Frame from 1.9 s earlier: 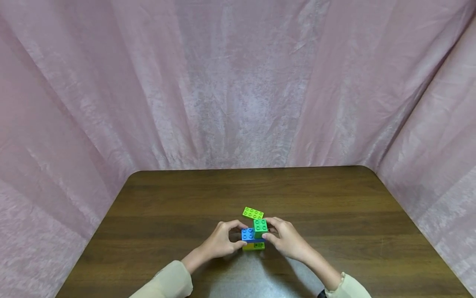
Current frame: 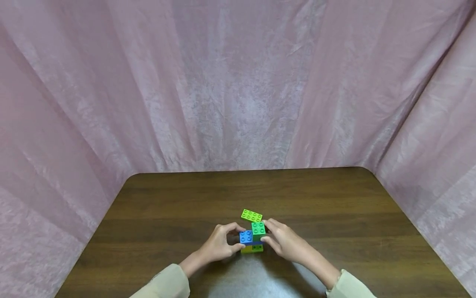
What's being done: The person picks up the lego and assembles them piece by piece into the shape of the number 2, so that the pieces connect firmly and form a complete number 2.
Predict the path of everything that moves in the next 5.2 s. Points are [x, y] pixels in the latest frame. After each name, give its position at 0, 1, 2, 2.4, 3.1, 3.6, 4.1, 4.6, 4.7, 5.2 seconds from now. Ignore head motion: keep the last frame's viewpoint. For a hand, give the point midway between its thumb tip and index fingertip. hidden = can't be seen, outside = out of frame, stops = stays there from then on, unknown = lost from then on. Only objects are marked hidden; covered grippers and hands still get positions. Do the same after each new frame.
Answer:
flat lime green lego plate: [251, 215] [251, 215] [251, 215] [251, 215] [251, 215] [251, 215] [252, 215] [253, 214] [253, 213] [256, 205]
right hand: [258, 231] [257, 231] [264, 225] [261, 212] [259, 213] [256, 215] [252, 216] [253, 216] [252, 214] [256, 207]

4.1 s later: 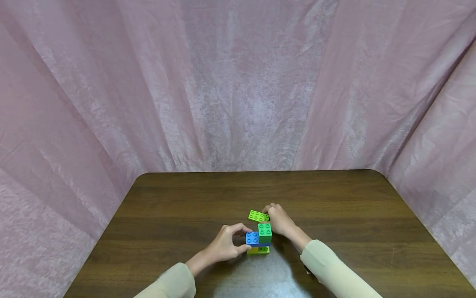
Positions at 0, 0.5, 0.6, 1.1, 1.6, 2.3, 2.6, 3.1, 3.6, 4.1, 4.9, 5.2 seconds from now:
flat lime green lego plate: [259, 217] [260, 216] [260, 214] [263, 206] [263, 206] [259, 221] [258, 228] stops
right hand: [259, 218] [259, 217] [259, 216] [263, 208] [263, 208] [260, 222] [258, 228] stops

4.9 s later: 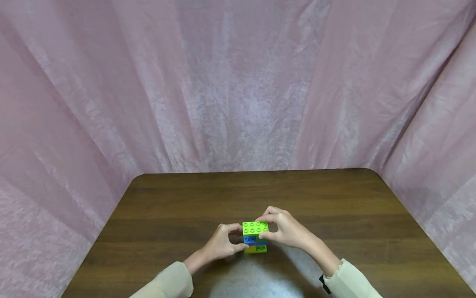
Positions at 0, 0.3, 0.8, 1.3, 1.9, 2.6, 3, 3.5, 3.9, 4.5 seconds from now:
flat lime green lego plate: [255, 228] [255, 227] [255, 227] [255, 226] [253, 221] [254, 196] [253, 194] [249, 186] stops
multicolored lego brick assembly: [255, 243] [255, 243] [255, 243] [254, 243] [252, 238] [252, 221] [253, 218] [249, 209] stops
left hand: [247, 239] [247, 240] [246, 239] [246, 238] [244, 234] [243, 223] [243, 223] [239, 216] [239, 213] [241, 212]
right hand: [255, 229] [255, 228] [255, 228] [254, 227] [253, 222] [256, 196] [255, 193] [254, 189] [254, 195] [256, 196]

